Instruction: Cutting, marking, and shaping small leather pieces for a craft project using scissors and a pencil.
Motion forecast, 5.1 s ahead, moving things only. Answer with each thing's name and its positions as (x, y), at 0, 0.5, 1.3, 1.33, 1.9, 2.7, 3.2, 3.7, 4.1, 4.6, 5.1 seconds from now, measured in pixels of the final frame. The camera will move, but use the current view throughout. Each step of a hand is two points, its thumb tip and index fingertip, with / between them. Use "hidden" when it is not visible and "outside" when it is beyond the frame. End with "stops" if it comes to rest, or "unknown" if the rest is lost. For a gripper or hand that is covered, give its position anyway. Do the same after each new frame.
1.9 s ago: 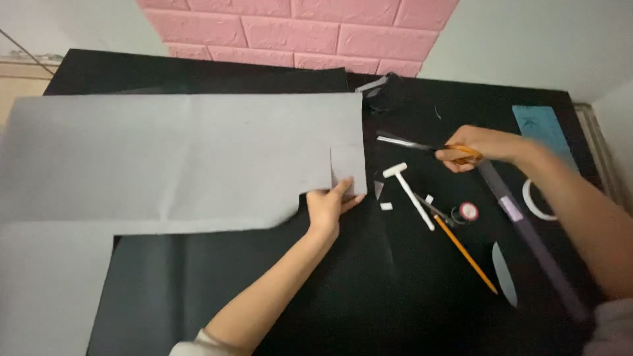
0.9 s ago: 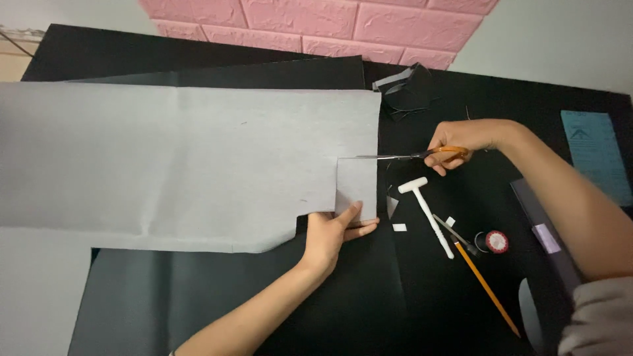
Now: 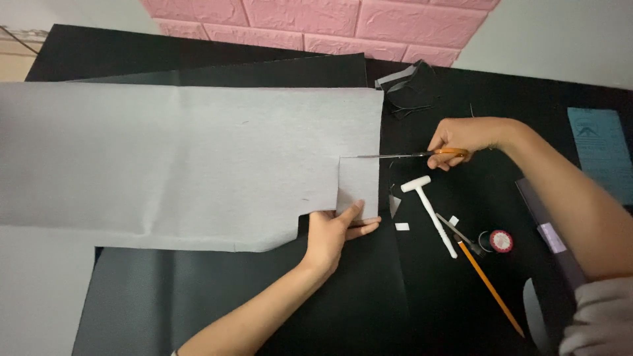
orange-handled scissors: (417, 154) (419, 155) (412, 155) (411, 155) (401, 157) (399, 154) (437, 200) hidden outside outside outside
small gray rectangular leather piece: (359, 189) (359, 188) (358, 188) (358, 188) (358, 188) (359, 189) (361, 193) (355, 227) (315, 288) (271, 246) (304, 234)
curved black leather piece: (529, 315) (529, 315) (529, 315) (529, 315) (529, 315) (529, 315) (529, 315) (529, 315) (529, 315) (529, 315) (560, 327)
left hand: (361, 203)/(345, 196) (361, 204)/(346, 200) (362, 202)/(342, 192) (363, 202)/(345, 196) (365, 203)/(347, 197) (363, 203)/(345, 193) (367, 210)/(357, 211) (352, 244)/(353, 246) (301, 277)/(313, 285) (272, 247)/(275, 245) (292, 253)/(291, 246)
right hand: (426, 169)/(445, 172) (428, 170)/(441, 171) (416, 169)/(439, 171) (415, 169)/(439, 170) (404, 172)/(431, 171) (405, 175)/(433, 169) (435, 172)/(465, 177) (419, 210)/(460, 233) (379, 218)/(399, 204) (443, 256)/(447, 262) (567, 325)/(597, 331)

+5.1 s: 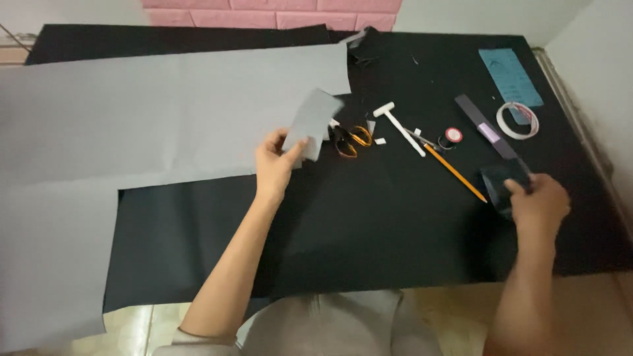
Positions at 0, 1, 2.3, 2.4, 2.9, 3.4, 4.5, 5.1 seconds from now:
small gray rectangular leather piece: (312, 123) (309, 116) (326, 148) (326, 149) (320, 140) (321, 128) (317, 116) (317, 115)
curved black leather piece: (505, 186) (320, 140) (328, 163) (327, 164) (320, 157) (322, 147) (316, 140) (317, 142)
left hand: (305, 138)/(302, 139) (304, 130)/(290, 111) (314, 148)/(311, 148) (311, 149)/(309, 145) (305, 142)/(304, 138) (311, 135)/(308, 126) (304, 139)/(299, 136) (293, 137)/(295, 139)
right hand: (509, 181)/(529, 181) (317, 138)/(321, 128) (355, 143)/(336, 152) (354, 143)/(335, 151) (332, 149)/(332, 123) (330, 136)/(335, 118) (336, 138)/(341, 144) (364, 116)/(352, 122)

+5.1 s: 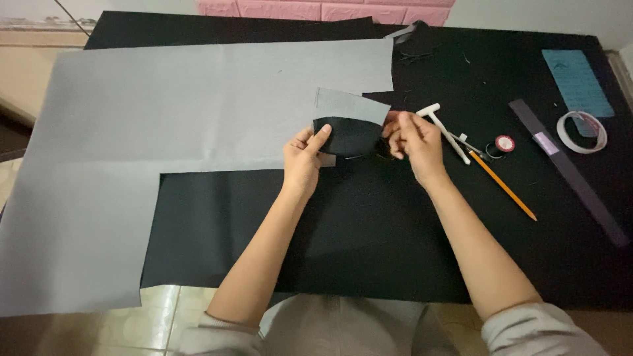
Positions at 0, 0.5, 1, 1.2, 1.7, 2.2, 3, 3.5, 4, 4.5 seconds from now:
small gray rectangular leather piece: (351, 111) (362, 113) (363, 124) (371, 132) (370, 124) (372, 126) (372, 130) (380, 120) (348, 107) (355, 115)
curved black leather piece: (348, 138) (359, 138) (368, 160) (370, 147) (358, 149) (358, 152) (360, 161) (367, 155) (350, 135) (357, 145)
left hand: (325, 133)/(327, 135) (345, 132)/(338, 128) (330, 133)/(335, 140) (334, 137)/(342, 129) (341, 137)/(341, 126) (345, 136)/(339, 120) (349, 138)/(346, 135) (364, 147)/(351, 124) (326, 136)/(325, 135) (337, 142)/(330, 147)
right hand: (402, 115)/(388, 121) (384, 127)/(389, 133) (418, 122)/(397, 124) (398, 119)/(395, 117) (372, 141)/(387, 140) (373, 145)/(386, 151) (376, 143)/(384, 142) (379, 137)/(389, 120) (371, 136)/(372, 138) (377, 139)/(380, 144)

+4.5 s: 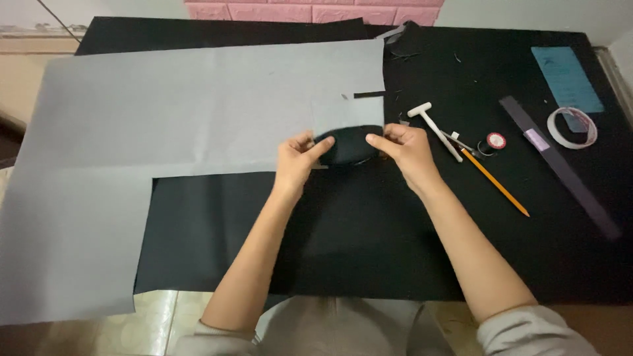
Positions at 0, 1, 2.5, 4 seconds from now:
small gray rectangular leather piece: (347, 116) (363, 177) stops
curved black leather piece: (350, 145) (363, 198) stops
left hand: (330, 142)/(324, 148) (395, 232)/(381, 197) (395, 232)/(383, 196) (404, 230)/(387, 200)
right hand: (370, 138)/(373, 143) (383, 193)/(376, 173) (409, 202)/(399, 192) (479, 172)/(467, 169)

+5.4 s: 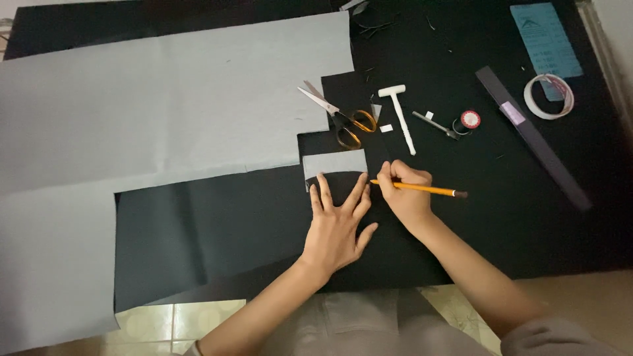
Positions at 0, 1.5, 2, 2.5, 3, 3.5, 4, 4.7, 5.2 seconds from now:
orange pencil: (418, 188) (415, 185) (414, 188) (417, 190) (335, 140) (294, 149) (292, 147) stops
right hand: (386, 161)/(390, 186) (380, 155)/(383, 181) (383, 158)/(389, 183) (383, 162)/(387, 185) (300, 155)/(320, 167) (282, 165)/(307, 177) (281, 160)/(305, 171) stops

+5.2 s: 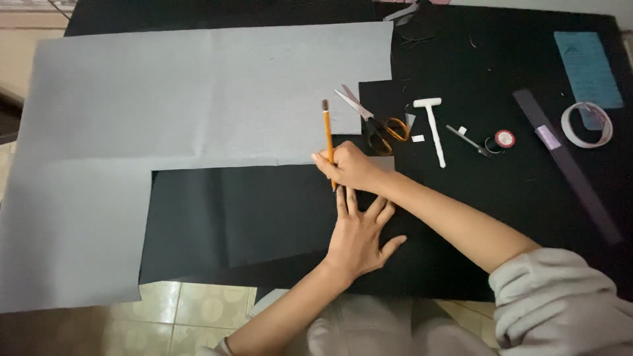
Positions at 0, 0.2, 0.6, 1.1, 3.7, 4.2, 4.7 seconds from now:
small gray rectangular leather piece: (381, 165) (381, 165) (381, 165) (381, 165) (381, 165) (366, 187) (371, 179)
orange pencil: (329, 144) (325, 148) (340, 133) (347, 130) (445, 160) (454, 171) (454, 171)
right hand: (315, 158)/(331, 176) (313, 161)/(331, 176) (321, 143)/(332, 167) (327, 136)/(334, 159) (453, 172)/(446, 156) (387, 175)/(394, 166) (383, 182)/(396, 161)

